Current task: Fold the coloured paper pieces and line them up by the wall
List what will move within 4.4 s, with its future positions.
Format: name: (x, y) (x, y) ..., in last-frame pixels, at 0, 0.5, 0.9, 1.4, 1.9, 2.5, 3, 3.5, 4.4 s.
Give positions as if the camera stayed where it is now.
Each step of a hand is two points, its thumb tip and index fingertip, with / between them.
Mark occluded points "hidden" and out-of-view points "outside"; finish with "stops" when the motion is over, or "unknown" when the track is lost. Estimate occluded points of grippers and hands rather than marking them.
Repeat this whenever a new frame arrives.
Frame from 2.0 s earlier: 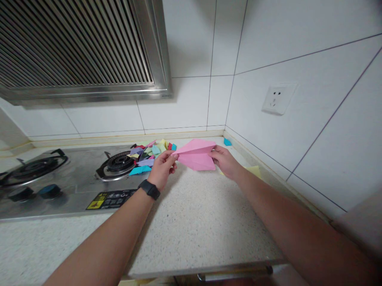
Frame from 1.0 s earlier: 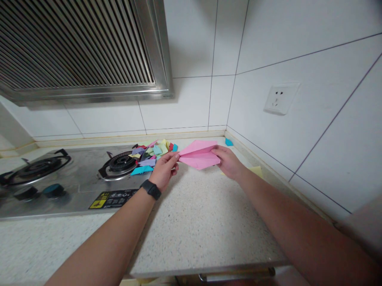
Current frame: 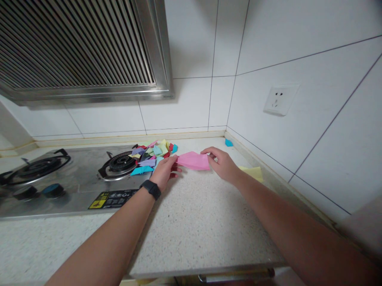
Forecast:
pink paper airplane: (194, 161) (194, 157) (193, 157) (212, 138) (232, 141) (240, 167) (240, 179) (244, 178) (241, 178)
left hand: (178, 155)/(180, 160) (180, 156)/(183, 155) (183, 158)/(185, 153) (177, 156)/(184, 158) (185, 163)/(191, 168) (188, 166)/(193, 173) (190, 169)/(193, 176) (192, 172)/(194, 179) (193, 178)/(192, 181)
right hand: (210, 158)/(201, 154) (210, 153)/(204, 151) (206, 158)/(204, 151) (225, 141)/(223, 140) (228, 140)/(222, 142) (251, 157)/(250, 161) (241, 174)/(236, 170) (250, 175)/(244, 174) (229, 159)/(225, 158)

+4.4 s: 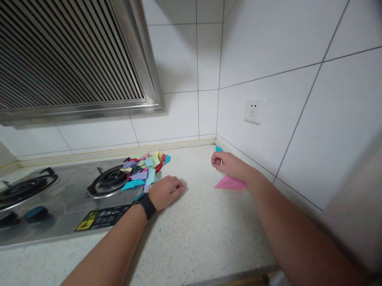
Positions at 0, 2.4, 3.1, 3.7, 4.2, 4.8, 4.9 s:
light blue paper airplane: (150, 178) (174, 162) (186, 170) (187, 171) (181, 168) (179, 164) (179, 164)
left hand: (184, 188)/(184, 191) (168, 166)/(171, 158) (181, 179)/(178, 160) (187, 184)/(186, 176) (185, 181)/(185, 177) (179, 176)/(180, 174) (179, 175)/(179, 174)
right hand: (217, 166)/(214, 166) (205, 173)/(212, 179) (191, 175)/(191, 176) (188, 173)/(188, 171) (186, 177)/(185, 178) (187, 174)/(188, 176) (188, 174)/(188, 176)

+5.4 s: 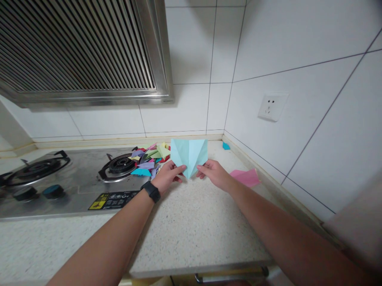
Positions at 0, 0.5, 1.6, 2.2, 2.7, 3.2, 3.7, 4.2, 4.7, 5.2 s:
light blue paper airplane: (189, 155) (189, 155) (191, 157) (192, 157) (191, 158) (193, 168) (191, 165) (194, 161) (195, 160) (197, 162)
left hand: (187, 166)/(186, 166) (186, 166)/(186, 166) (190, 169)/(190, 167) (190, 169)/(191, 166) (187, 168)/(185, 168) (183, 167)/(182, 170) (178, 161)/(179, 163) (178, 158)/(179, 157) (180, 162)/(179, 156) (178, 159)/(179, 157)
right hand: (197, 166)/(197, 169) (197, 166)/(197, 168) (196, 167)/(197, 170) (197, 167)/(198, 170) (203, 161)/(205, 155) (208, 161)/(208, 155) (199, 171)/(198, 165) (202, 166)/(202, 158) (206, 159)/(207, 155) (208, 158)/(206, 157)

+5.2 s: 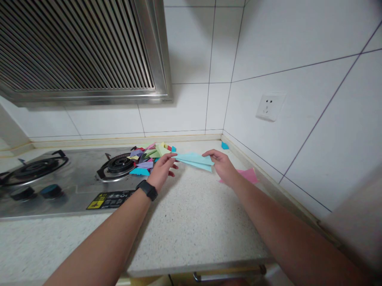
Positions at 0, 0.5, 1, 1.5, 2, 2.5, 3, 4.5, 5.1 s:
light blue paper airplane: (195, 161) (192, 162) (195, 160) (195, 157) (229, 161) (240, 174) (238, 182) (241, 180) (241, 180)
left hand: (177, 159)/(178, 156) (174, 155)/(178, 159) (178, 159)/(179, 157) (179, 160)/(180, 154) (187, 167)/(187, 162) (189, 169)/(190, 167) (190, 173)/(191, 173) (141, 173)/(143, 169) unknown
right hand: (206, 157)/(204, 156) (209, 160)/(201, 156) (211, 157)/(205, 154) (209, 158)/(206, 153) (233, 159)/(229, 155) (245, 173)/(244, 169) (235, 180)/(229, 178) (239, 178)/(235, 178) (240, 179)/(236, 178)

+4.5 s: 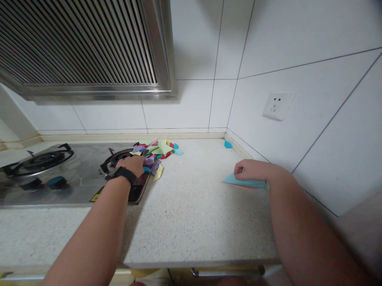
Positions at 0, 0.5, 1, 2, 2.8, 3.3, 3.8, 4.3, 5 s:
teal paper boat: (146, 169) hidden hidden (194, 168) (193, 167) (195, 166) (195, 168) stops
right hand: (241, 178)/(237, 178) (242, 179)/(238, 178) (231, 159)/(231, 160) (199, 169)/(199, 169) (198, 171)/(197, 168) (198, 169)/(197, 170) (197, 169)/(198, 171) stops

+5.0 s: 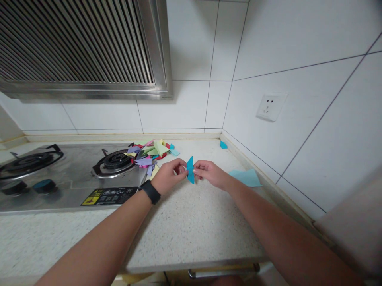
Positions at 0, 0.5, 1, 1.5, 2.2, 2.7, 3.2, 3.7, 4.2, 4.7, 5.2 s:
teal paper boat: (190, 170) (190, 170) (191, 172) (192, 174) (192, 175) (192, 176) (193, 176) (193, 177) (195, 177) (194, 175) (193, 173)
left hand: (188, 172)/(188, 169) (189, 173)/(188, 171) (188, 175)/(185, 178) (189, 177)/(185, 179) (189, 177)/(185, 180) (189, 179)/(186, 182) (190, 179)/(188, 184) (191, 180)/(188, 185) (192, 179)/(189, 185) (195, 177)/(191, 183) (195, 176)/(191, 184)
right hand: (193, 171)/(194, 173) (193, 171)/(192, 173) (192, 173)/(194, 177) (193, 174)/(197, 178) (193, 175)/(197, 179) (192, 175)/(196, 179) (192, 174)/(201, 182) (191, 174)/(201, 183) (192, 172)/(195, 183) (191, 171)/(194, 181) (192, 169)/(193, 181)

